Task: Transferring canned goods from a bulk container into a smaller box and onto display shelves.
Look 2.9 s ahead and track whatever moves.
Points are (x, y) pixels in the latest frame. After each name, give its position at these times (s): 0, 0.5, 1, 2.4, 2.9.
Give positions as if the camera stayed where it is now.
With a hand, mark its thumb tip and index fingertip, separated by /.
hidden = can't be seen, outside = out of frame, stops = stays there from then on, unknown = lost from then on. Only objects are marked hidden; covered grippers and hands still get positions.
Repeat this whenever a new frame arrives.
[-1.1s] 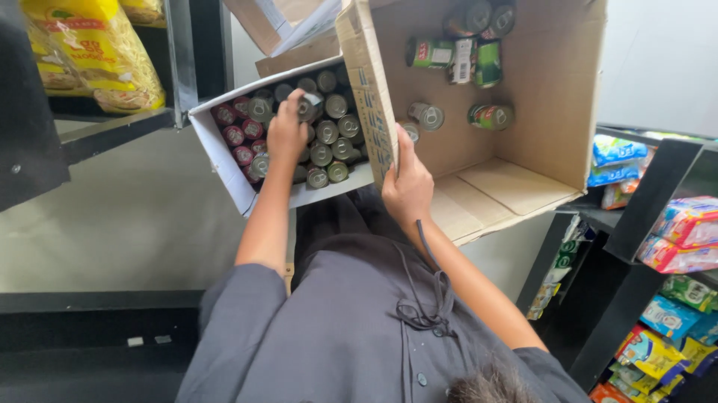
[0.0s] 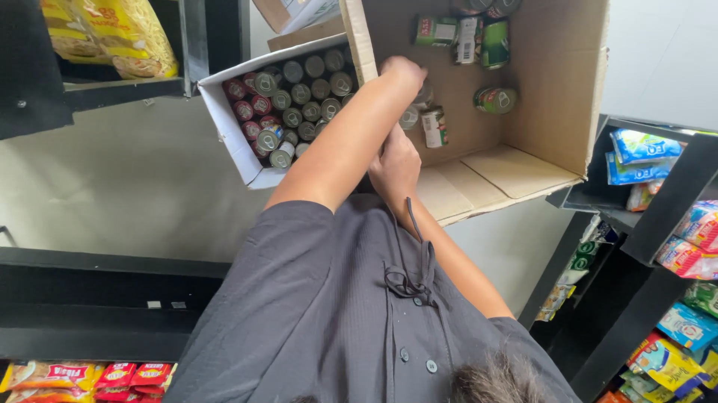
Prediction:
large brown cardboard box: (482, 106) (483, 99) (462, 101) (452, 101) (455, 98)
silver-topped tin can: (422, 94) (386, 77) hidden hidden hidden
green-labelled tin can: (317, 150) (317, 150) (317, 150) hidden (319, 131)
left hand: (406, 91)/(420, 73) (336, 81)/(336, 75) (335, 159)/(312, 131) (361, 153)/(324, 118) (334, 146)/(306, 119)
right hand: (368, 136)/(381, 120) (381, 138)/(387, 93) stops

